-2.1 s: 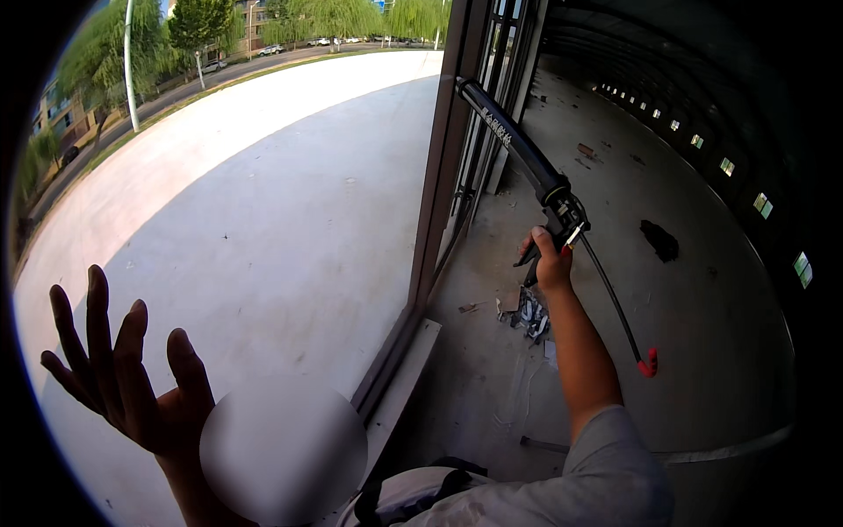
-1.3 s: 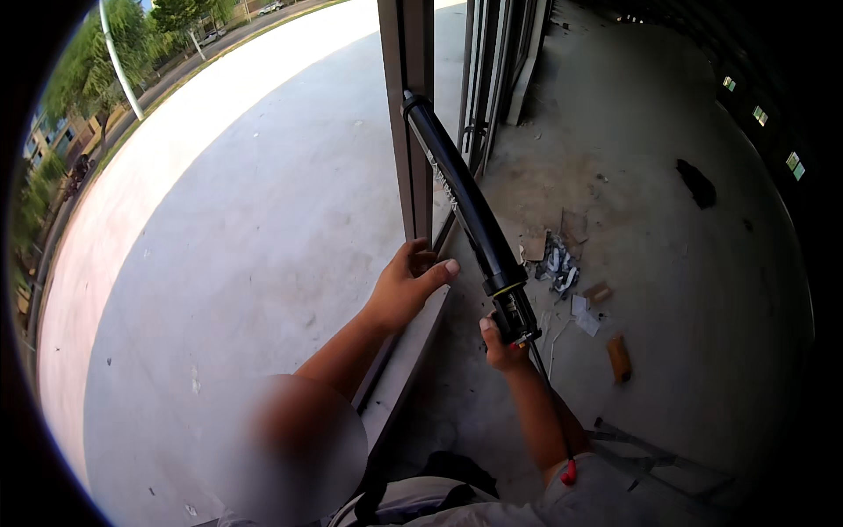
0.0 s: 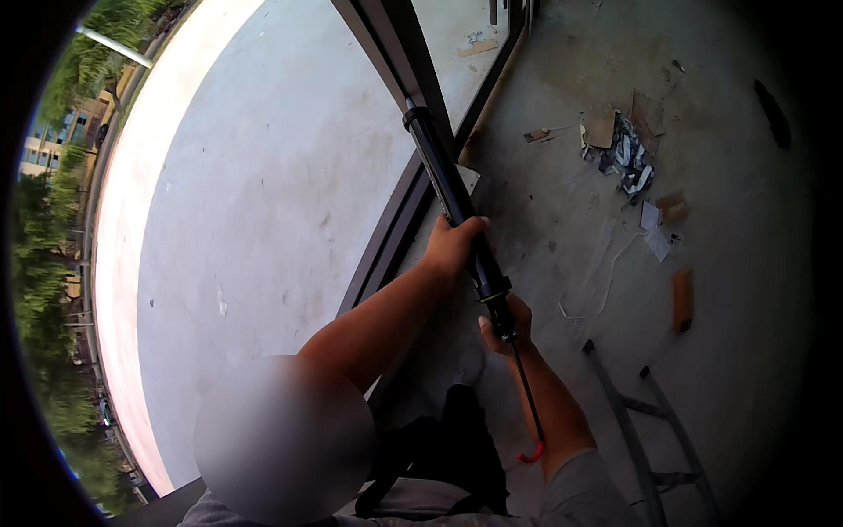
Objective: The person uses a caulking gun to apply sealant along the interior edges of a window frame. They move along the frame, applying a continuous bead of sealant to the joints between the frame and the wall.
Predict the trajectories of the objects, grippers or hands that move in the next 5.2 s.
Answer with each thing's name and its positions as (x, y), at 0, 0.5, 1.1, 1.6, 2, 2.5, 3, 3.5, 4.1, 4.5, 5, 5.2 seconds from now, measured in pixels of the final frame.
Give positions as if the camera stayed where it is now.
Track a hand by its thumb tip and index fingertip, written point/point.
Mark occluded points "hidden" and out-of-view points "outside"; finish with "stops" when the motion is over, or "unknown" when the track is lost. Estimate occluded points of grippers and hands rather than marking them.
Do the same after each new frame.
black caulking gun with red hook: (476, 250) (477, 256) (469, 260) (484, 251) (502, 354) (422, 450) (382, 490) outside outside outside outside outside
left hand: (485, 220)/(469, 220) (481, 227)/(476, 232) (473, 231)/(473, 234) (488, 209)/(486, 225) (494, 305)/(499, 318) (404, 395)/(412, 404) (355, 472)/(371, 467) outside outside outside outside outside
right hand: (486, 317)/(496, 317) (485, 305)/(494, 304) (476, 323)/(487, 284) (484, 315)/(489, 285) (504, 432)/(509, 412) (424, 517)/(439, 508) outside/(409, 519) outside outside outside outside outside

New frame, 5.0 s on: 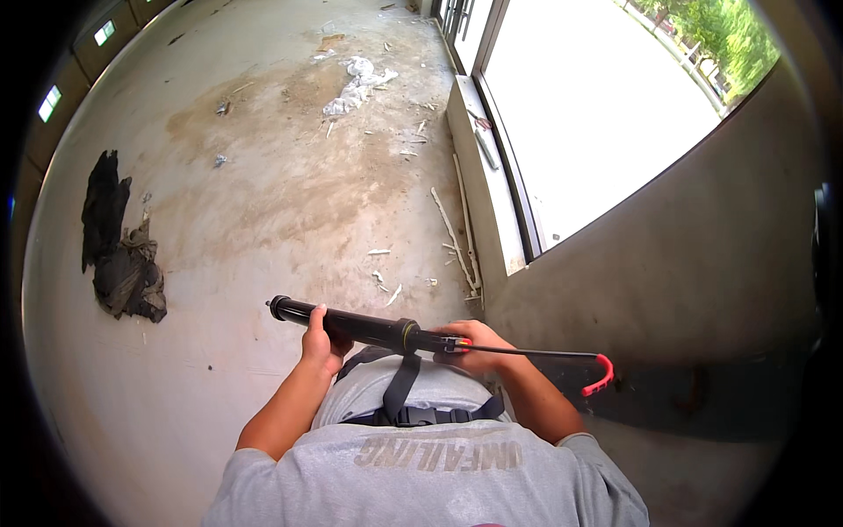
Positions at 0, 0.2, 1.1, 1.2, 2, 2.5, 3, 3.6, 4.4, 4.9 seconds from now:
black caulking gun with red hook: (389, 333) (373, 279) (389, 56) (393, 46) outside outside outside hidden hidden hidden
left hand: (322, 304)/(332, 316) (308, 240)/(319, 254) (329, 34)/(339, 37) (369, 24)/(368, 26) outside outside outside outside stops
right hand: (440, 359)/(430, 335) (427, 311)/(415, 283) (450, 97)/(437, 94) (464, 90)/(447, 88) (494, 24)/(508, 17) outside outside outside unknown

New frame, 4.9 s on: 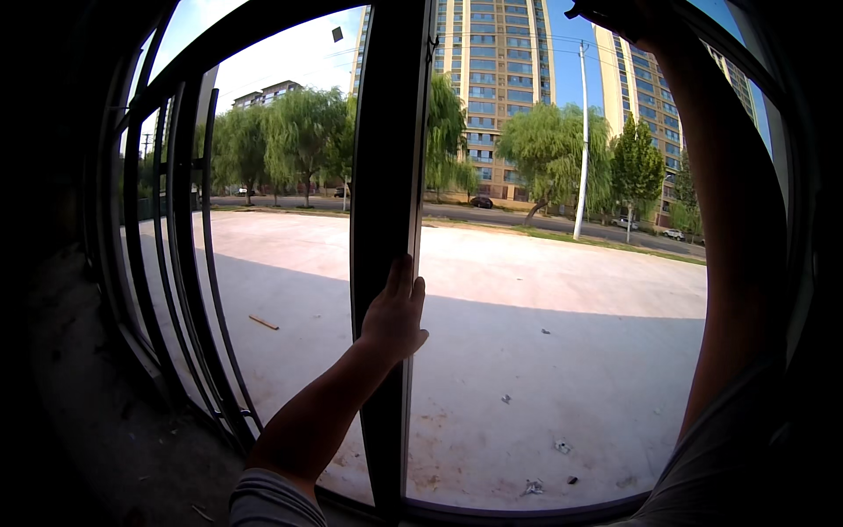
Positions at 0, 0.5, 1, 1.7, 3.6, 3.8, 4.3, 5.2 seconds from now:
black caulking gun with red hook: (589, 11) (647, 15) (632, 57) (614, 204) outside outside outside outside
left hand: (422, 329)/(416, 280) (429, 329)/(419, 279) (440, 322)/(429, 272) (490, 301)/(460, 267) (488, 492)/(484, 496) (480, 511)/(475, 515) outside outside
right hand: outside (645, 19)/(641, 47) (692, 111)/(694, 168) (671, 293)/(649, 310) outside outside outside outside

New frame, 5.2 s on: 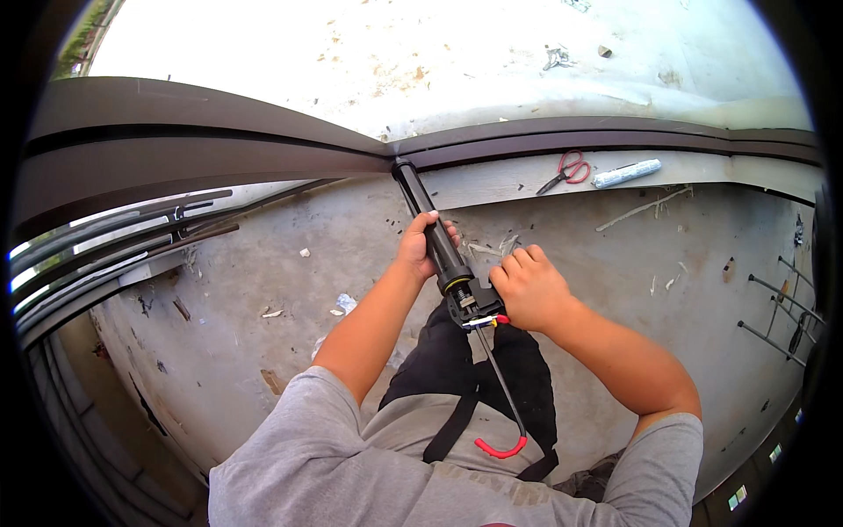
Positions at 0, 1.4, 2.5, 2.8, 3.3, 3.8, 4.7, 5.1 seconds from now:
black caulking gun with red hook: (448, 261) (696, 232) (748, 230) (745, 229) (742, 212) (756, 234) (807, 327) hidden
left hand: (434, 212)/(444, 220) (690, 197)/(687, 205) (744, 200)/(741, 204) (744, 202)/(739, 205) (740, 186)/(734, 194) (747, 203)/(744, 214) unknown
right hand: (507, 290)/(509, 282) (724, 274)/(731, 272) (764, 261)/(767, 256) (753, 269)/(760, 249) (750, 253)/(745, 235) (761, 271)/(761, 261) (767, 401)/(774, 359) unknown

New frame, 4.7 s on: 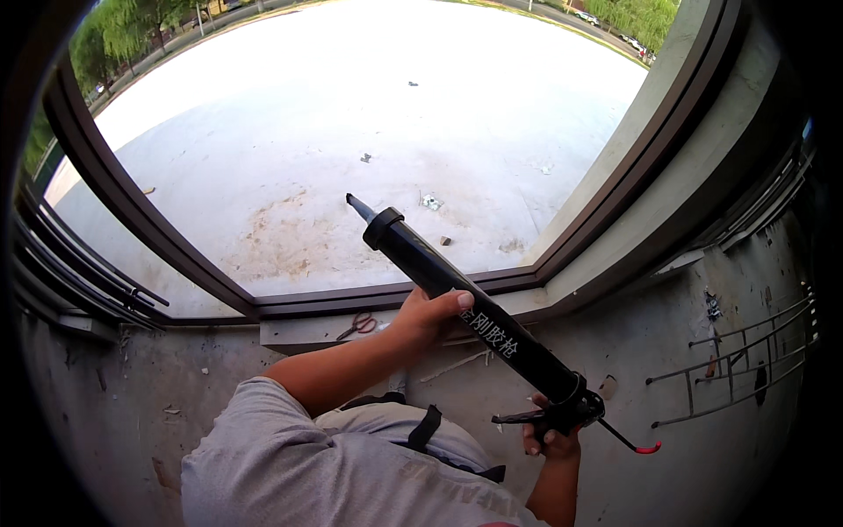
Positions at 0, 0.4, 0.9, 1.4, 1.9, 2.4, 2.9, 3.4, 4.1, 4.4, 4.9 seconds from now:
black caulking gun with red hook: (501, 336) (452, 275) hidden hidden hidden hidden hidden hidden hidden hidden hidden
left hand: (469, 296)/(470, 289) (363, 245)/(411, 205) (112, 105)/(97, 80) (105, 114)/(76, 110) (102, 116)/(75, 109) (99, 118)/(70, 112) (130, 101)/(107, 88) (260, 33)/(243, 3) (267, 37)/(248, 11) (251, 43)/(231, 16) (227, 45)/(205, 22)
right hand: (550, 439)/(534, 399) (567, 434)/(524, 391) (206, 228)/(211, 87) unknown

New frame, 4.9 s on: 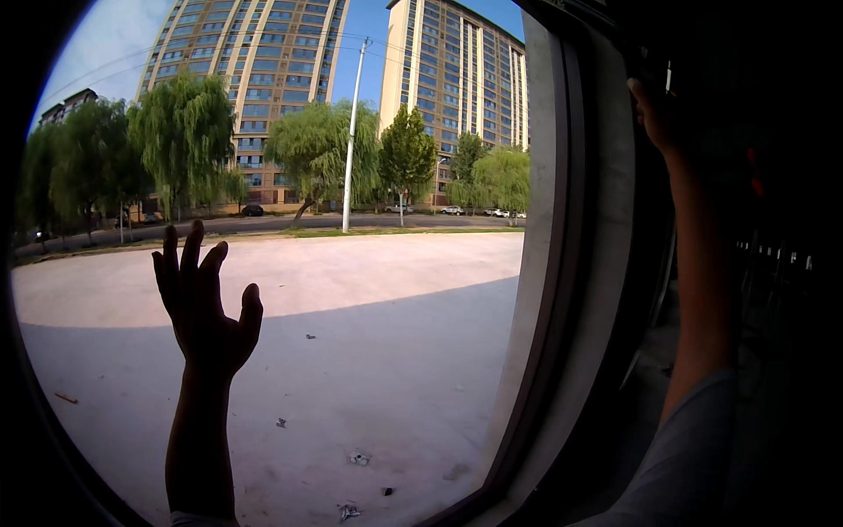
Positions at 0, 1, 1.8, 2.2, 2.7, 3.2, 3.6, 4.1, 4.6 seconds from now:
black caulking gun with red hook: (632, 37) (636, 57) (661, 48) (663, 71) (664, 104) (665, 261) (637, 346) (612, 400) (581, 453)
left hand: (236, 285)/(220, 245) (197, 280)/(180, 239) (197, 284)/(181, 247) (212, 285)/(200, 247) (288, 312)/(280, 286) (363, 374)/(356, 350) (537, 399)/(522, 385) (607, 337)/(602, 351) (589, 403)/(580, 407)
right hand: (628, 81)/(642, 108) (644, 101)/(650, 121) (638, 50)/(639, 60) (639, 22)/(638, 36) (682, 138)/(687, 151) (667, 316)/(668, 337) (628, 407)/(629, 418) (593, 467)/(600, 461) (549, 526)/(567, 511)

